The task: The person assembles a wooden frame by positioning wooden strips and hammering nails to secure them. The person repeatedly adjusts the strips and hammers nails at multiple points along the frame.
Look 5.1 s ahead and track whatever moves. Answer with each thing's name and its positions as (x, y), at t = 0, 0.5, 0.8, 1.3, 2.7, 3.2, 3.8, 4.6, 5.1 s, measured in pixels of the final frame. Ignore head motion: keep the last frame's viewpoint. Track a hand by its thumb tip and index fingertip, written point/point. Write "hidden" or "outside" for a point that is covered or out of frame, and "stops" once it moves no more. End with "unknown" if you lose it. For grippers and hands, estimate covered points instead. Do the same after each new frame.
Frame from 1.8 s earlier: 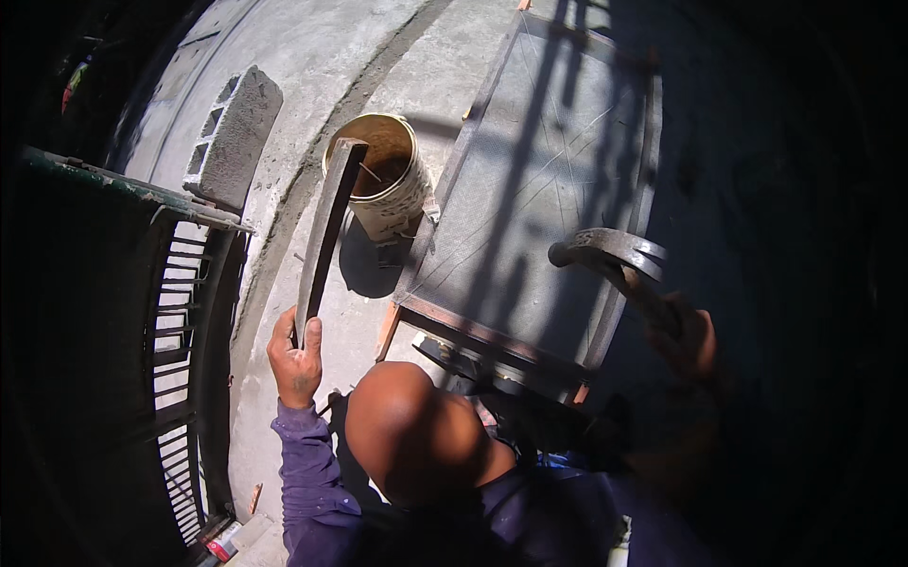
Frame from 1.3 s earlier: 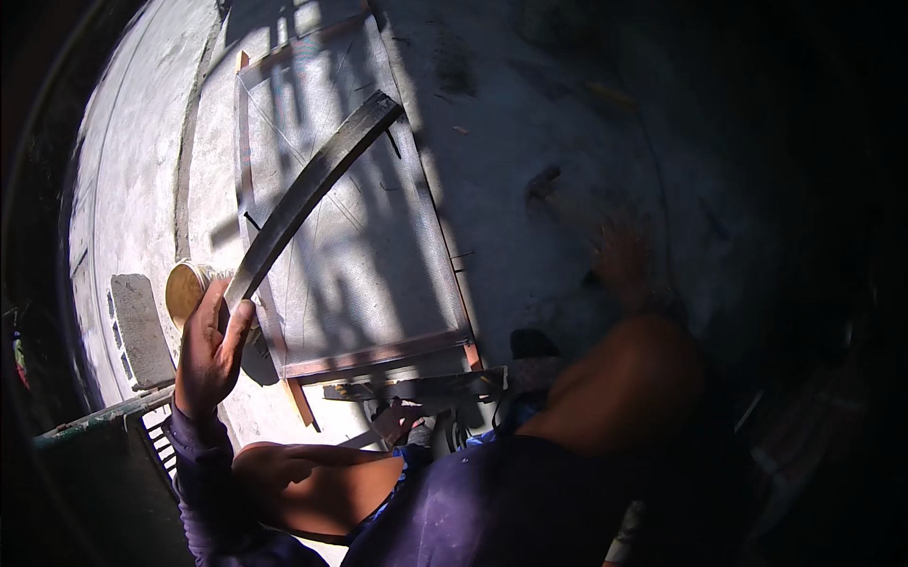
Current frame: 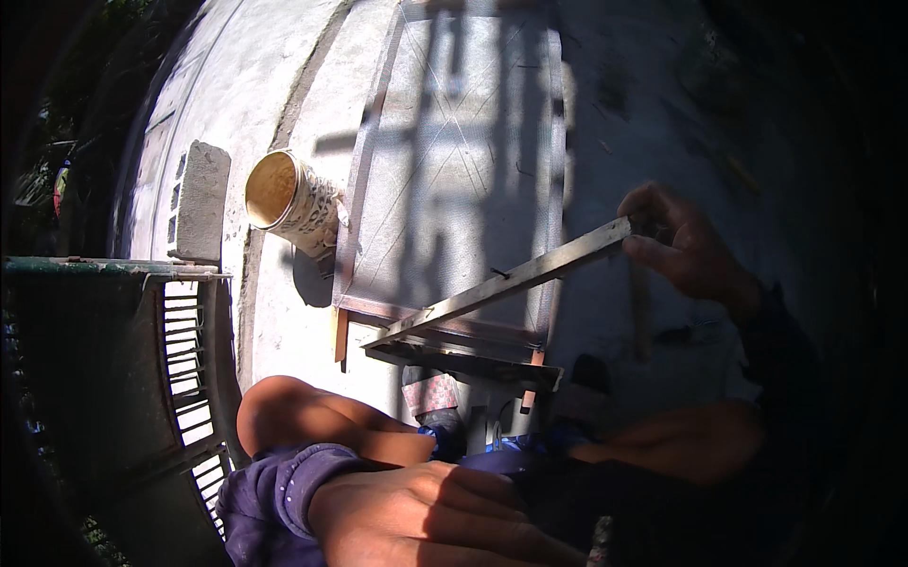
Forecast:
wooden strip with nails: (497, 286) (536, 268) (514, 281) (480, 298) (491, 283) (486, 257) (523, 236) (465, 162) (478, 107)
pliers with black and grey handles: (685, 336) (685, 336) (685, 336) (685, 336) (685, 336) (685, 336) (685, 336) (727, 301) (796, 217)
cigarette: (600, 543) (481, 297) (491, 345) (507, 428) (237, 188) hidden hidden hidden hidden
left hand: outside (453, 390)/(460, 305) (427, 352)/(412, 269) (447, 516)/(486, 477) (230, 259)/(215, 234) (458, 278)/(448, 283) (496, 245)/(466, 250) (415, 206)/(409, 218) (433, 162)/(433, 153)
right hand: (629, 247)/(625, 222) (630, 242)/(624, 217) (628, 248)/(622, 220) (615, 250)/(609, 220) (598, 231)/(598, 221) (567, 201)/(578, 204) (645, 259)/(651, 235) (712, 308)/(706, 308) (766, 244)/(731, 211)

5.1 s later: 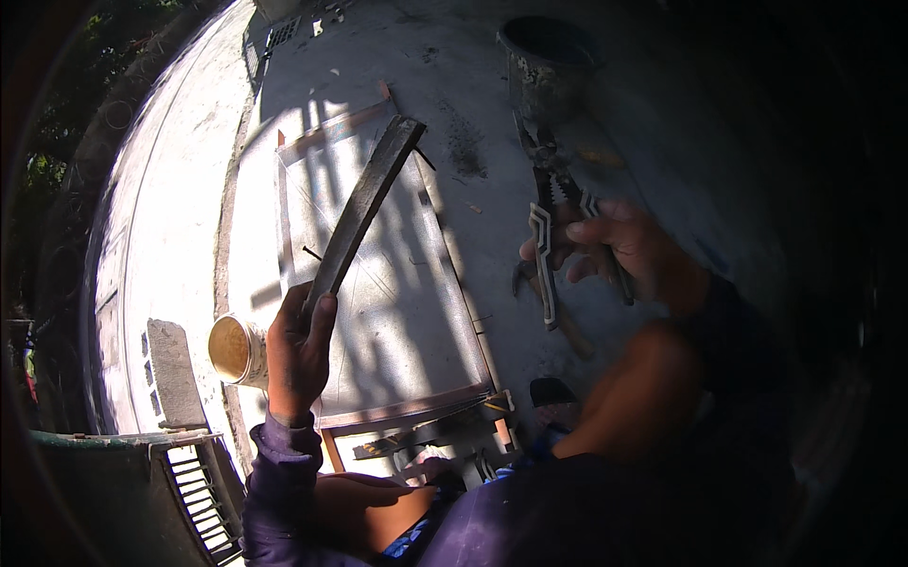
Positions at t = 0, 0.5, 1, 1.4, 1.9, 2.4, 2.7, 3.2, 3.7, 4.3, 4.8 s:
wooden strip with nails: (342, 248) (337, 236) (365, 261) (371, 286) (370, 312) (383, 333) (392, 352) (373, 368) (372, 322) (349, 308) (351, 311)
pliers with black and grey handles: (559, 206) (441, 218) (443, 206) (464, 236) (475, 267) (495, 285) (513, 319) (510, 343) (485, 287) (496, 299) (499, 278)
left hand: (327, 299)/(328, 290) (311, 284)/(350, 296) (329, 296)/(355, 322) (336, 319)/(344, 345) (334, 345)/(329, 368) (346, 361)/(333, 381) (354, 377)/(336, 391) (370, 374)/(356, 378) (344, 339)/(347, 364) (315, 337)/(322, 362) (318, 335)/(316, 359)
right hand: (574, 230)/(542, 223) (487, 258)/(448, 231) (488, 250)/(452, 233) (486, 272)/(445, 270) (499, 316)/(449, 318) (527, 349)/(473, 331) (525, 383)/(494, 391) (519, 402)/(504, 399) (509, 350)/(467, 320) (540, 358)/(502, 340) (523, 327)/(503, 317)

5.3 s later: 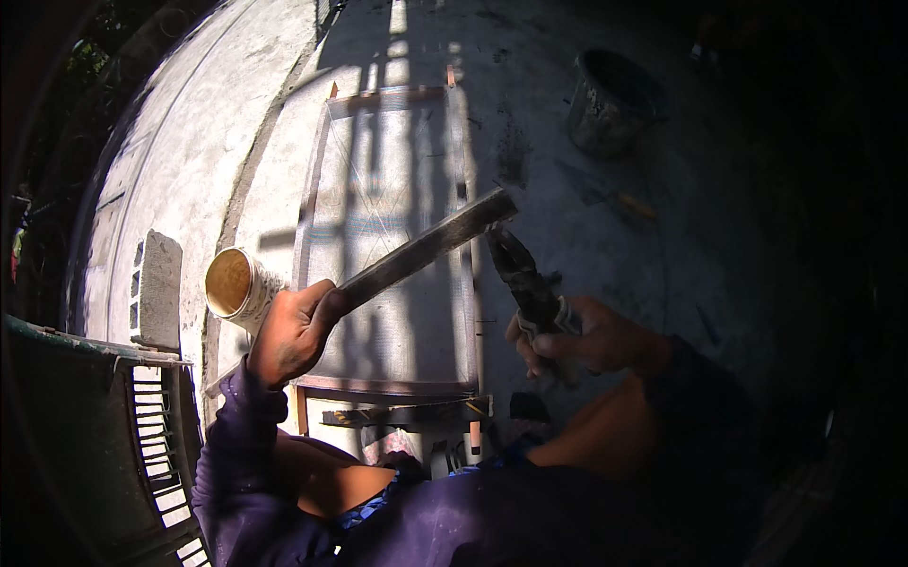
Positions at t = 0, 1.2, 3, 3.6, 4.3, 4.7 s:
wooden strip with nails: (377, 278) (337, 267) (389, 394) (396, 389) (394, 378) (393, 379)
pliers with black and grey handles: (533, 295) (633, 329) (622, 374) stops
left hand: (343, 295)/(327, 320) (309, 291)/(307, 279) (288, 384)/(290, 381) (286, 374)/(290, 374) (390, 429)/(403, 426) (381, 429)/(400, 407)
right hand: (535, 345)/(519, 343) (630, 346)/(626, 337) (507, 395)/(507, 385) (498, 387)/(495, 381) (496, 394)/(494, 386) (493, 395)/(492, 385)

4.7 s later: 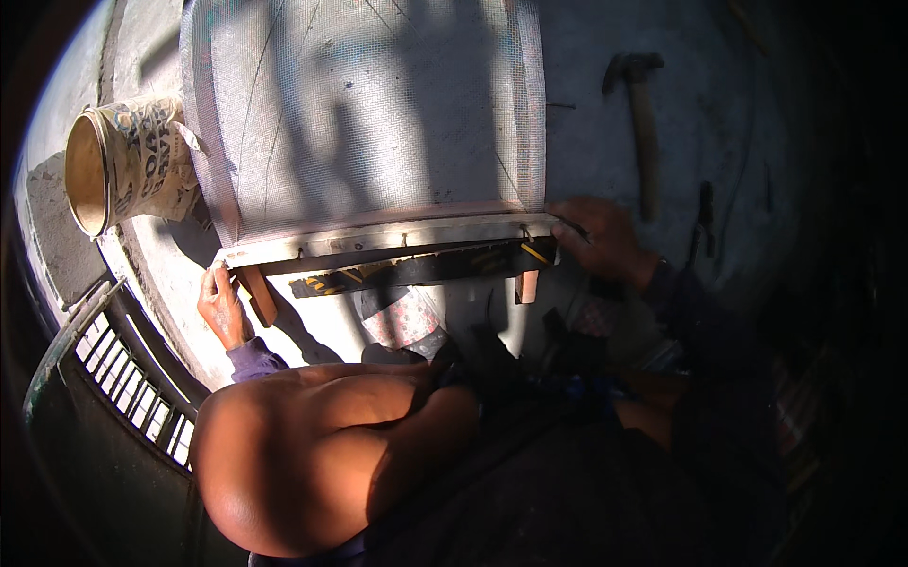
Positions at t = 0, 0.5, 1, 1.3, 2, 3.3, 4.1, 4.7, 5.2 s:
claw hammer: (643, 125) (643, 125) (643, 125) (643, 125) (643, 125) (529, 256) (585, 332) (490, 257) (516, 263)
left hand: (432, 447)/(466, 387) (232, 251)/(234, 239) (367, 255)/(363, 221) (397, 242)/(396, 216) (389, 242)/(389, 207) (387, 237)/(387, 213) (392, 240)/(391, 215) stops
right hand: (558, 229)/(552, 210) (555, 223)/(549, 208) (555, 220)/(548, 204) (554, 221)/(548, 204) (554, 221)/(546, 203) (571, 298)/(572, 270) (525, 330)/(541, 299) (522, 295)/(531, 275) (547, 300)/(565, 285)

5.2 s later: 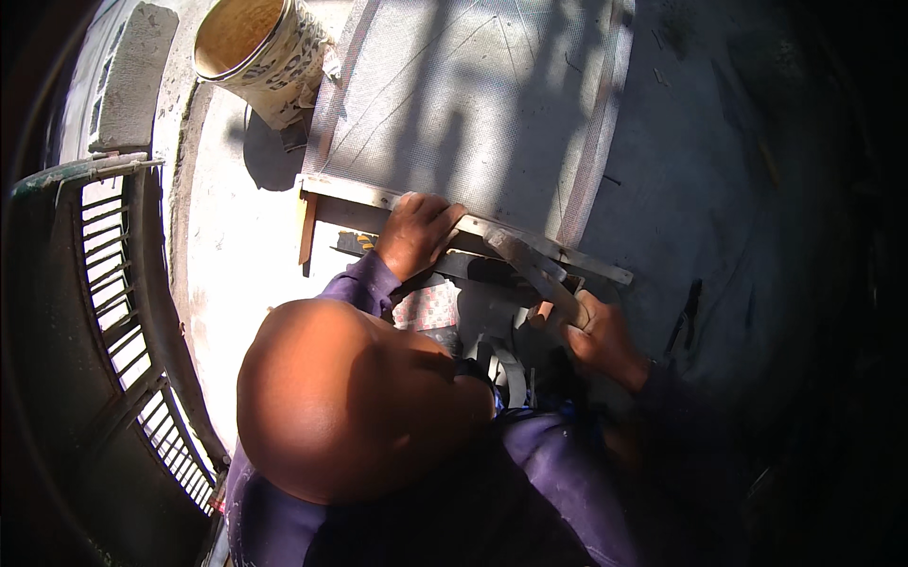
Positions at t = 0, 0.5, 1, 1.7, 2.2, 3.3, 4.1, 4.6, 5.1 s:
wooden strip with nails: (472, 225) (532, 220) (586, 231) (582, 234) (584, 233) (547, 220) (503, 209) stops
claw hammer: (543, 283) (657, 300) (653, 338) (685, 400) (639, 304) (703, 313) (593, 262) (606, 259) (617, 281)
wooden frame with mesh screen: (475, 85) (519, 75) (529, 55) stops
left hand: (453, 232)/(463, 209) (504, 224)/(517, 207) (588, 243)/(596, 226) (583, 248)/(597, 225) (580, 248)/(595, 225) (579, 251)/(596, 221) (363, 190)/(363, 182) (368, 184)/(370, 180) (366, 183)/(366, 179)
right hand: (561, 318)/(577, 312) (641, 349)/(645, 337) (622, 359)/(626, 346) (636, 351)/(634, 347) (617, 333)/(623, 323) (663, 341)/(654, 343) (596, 315)/(597, 297) (561, 283)/(563, 289) (540, 278)/(549, 277)

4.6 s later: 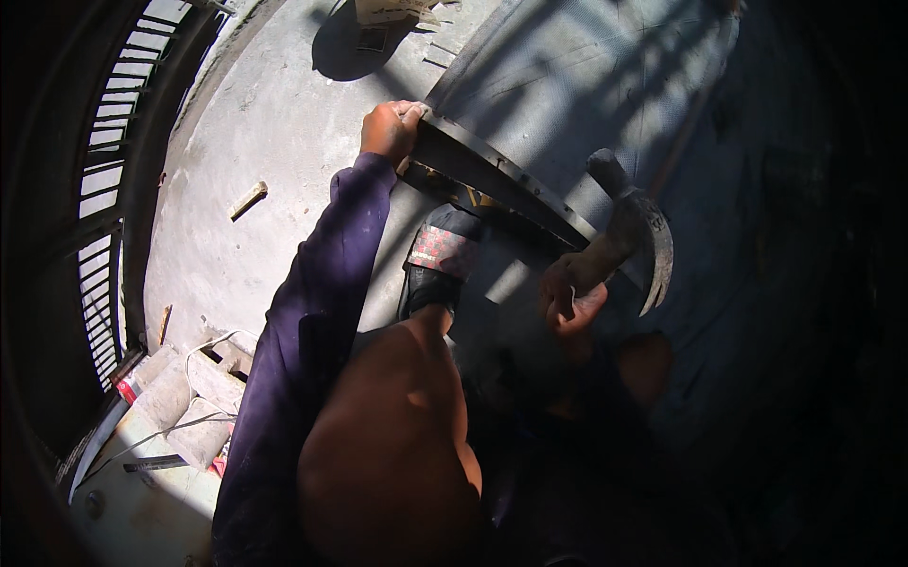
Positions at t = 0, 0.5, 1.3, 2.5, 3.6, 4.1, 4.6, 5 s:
wooden strip with nails: (522, 179) (524, 181) (550, 195) (538, 194) (538, 194) (538, 194) (538, 194) (547, 207)
claw hammer: (607, 252) (603, 283) (544, 214) (507, 149) (698, 277) (682, 293) stops
left hand: (417, 110)/(418, 110) (415, 109)/(414, 108) (420, 109)/(421, 109) (406, 168)/(402, 161) (618, 277)/(492, 77) unknown
right hand: (554, 264)/(552, 272) (532, 257)/(539, 260) (534, 239)/(545, 252) (485, 189)/(494, 197) (684, 299)/(695, 309) (668, 303)/(678, 315) (630, 267)/(643, 256) (610, 274)/(622, 259)

